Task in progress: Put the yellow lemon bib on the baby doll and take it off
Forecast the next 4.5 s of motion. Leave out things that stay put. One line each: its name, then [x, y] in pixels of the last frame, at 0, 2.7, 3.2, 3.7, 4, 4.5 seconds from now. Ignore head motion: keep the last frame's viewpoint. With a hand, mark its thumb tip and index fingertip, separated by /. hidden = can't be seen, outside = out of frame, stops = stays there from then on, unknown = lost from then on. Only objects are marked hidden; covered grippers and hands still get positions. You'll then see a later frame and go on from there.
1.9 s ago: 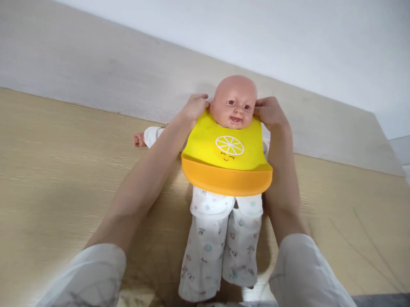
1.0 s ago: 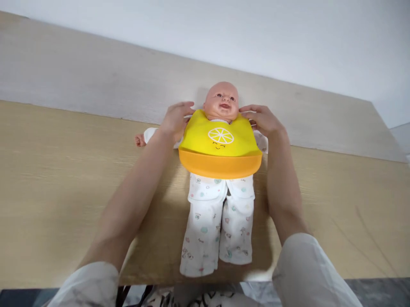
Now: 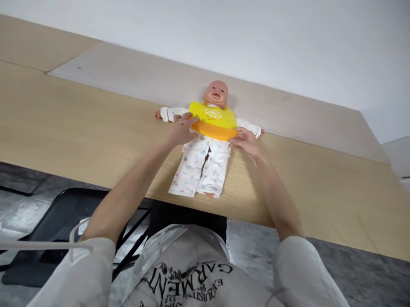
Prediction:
left hand: [199, 135]/[201, 123] [184, 142]/[191, 139] [184, 128]/[190, 128] [203, 110]/[205, 105] [203, 112]/[208, 107] [203, 111]/[210, 112]

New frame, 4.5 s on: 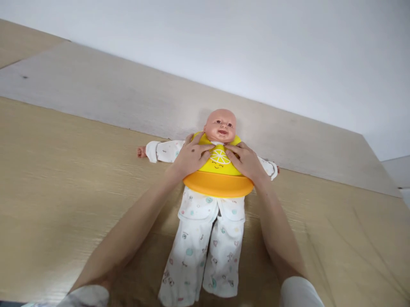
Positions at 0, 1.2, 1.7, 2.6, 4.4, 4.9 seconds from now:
left hand: [208, 150]/[215, 147] [206, 150]/[211, 142] [207, 149]/[211, 143] [190, 169]/[192, 164] [182, 223]/[187, 200] [176, 228]/[184, 212]
right hand: [227, 152]/[223, 147] [227, 152]/[224, 146] [227, 152]/[224, 147] [240, 197]/[239, 179] [261, 200]/[260, 193] [262, 201]/[262, 195]

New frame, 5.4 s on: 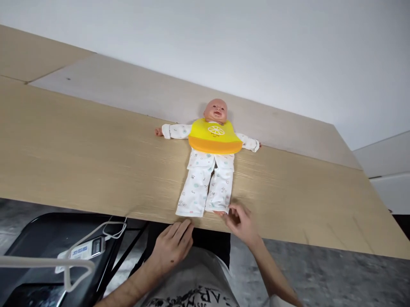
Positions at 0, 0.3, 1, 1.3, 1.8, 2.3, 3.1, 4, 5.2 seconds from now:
left hand: [188, 233]/[194, 229] [196, 226]/[196, 215] [203, 220]/[201, 218] [198, 223]/[201, 218] [201, 224]/[203, 214] [205, 212]/[207, 208] unknown
right hand: [227, 215]/[230, 212] [222, 215]/[227, 214] [238, 216]/[241, 220] [223, 232]/[223, 234] [205, 216]/[202, 216] [206, 217]/[202, 217] [208, 218]/[206, 219] [206, 228]/[204, 223] [240, 193]/[242, 196]

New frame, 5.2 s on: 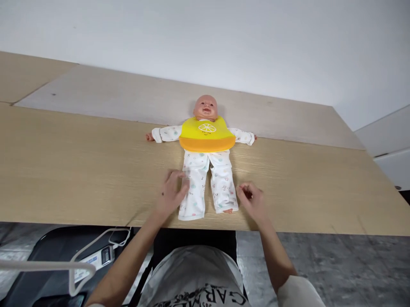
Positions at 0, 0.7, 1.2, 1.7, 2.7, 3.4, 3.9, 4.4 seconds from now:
left hand: [187, 181]/[187, 179] [194, 174]/[195, 171] [182, 152]/[185, 139] [185, 154]/[180, 139] [190, 149]/[186, 141] [187, 149]/[187, 144] [186, 148]/[187, 145] [174, 143]/[176, 144]
right hand: [238, 190]/[240, 192] [224, 183]/[221, 184] [226, 157]/[224, 156] [229, 158]/[228, 156] [222, 153]/[225, 147] [223, 153]/[223, 150] [225, 153]/[224, 151] [236, 150]/[234, 152]

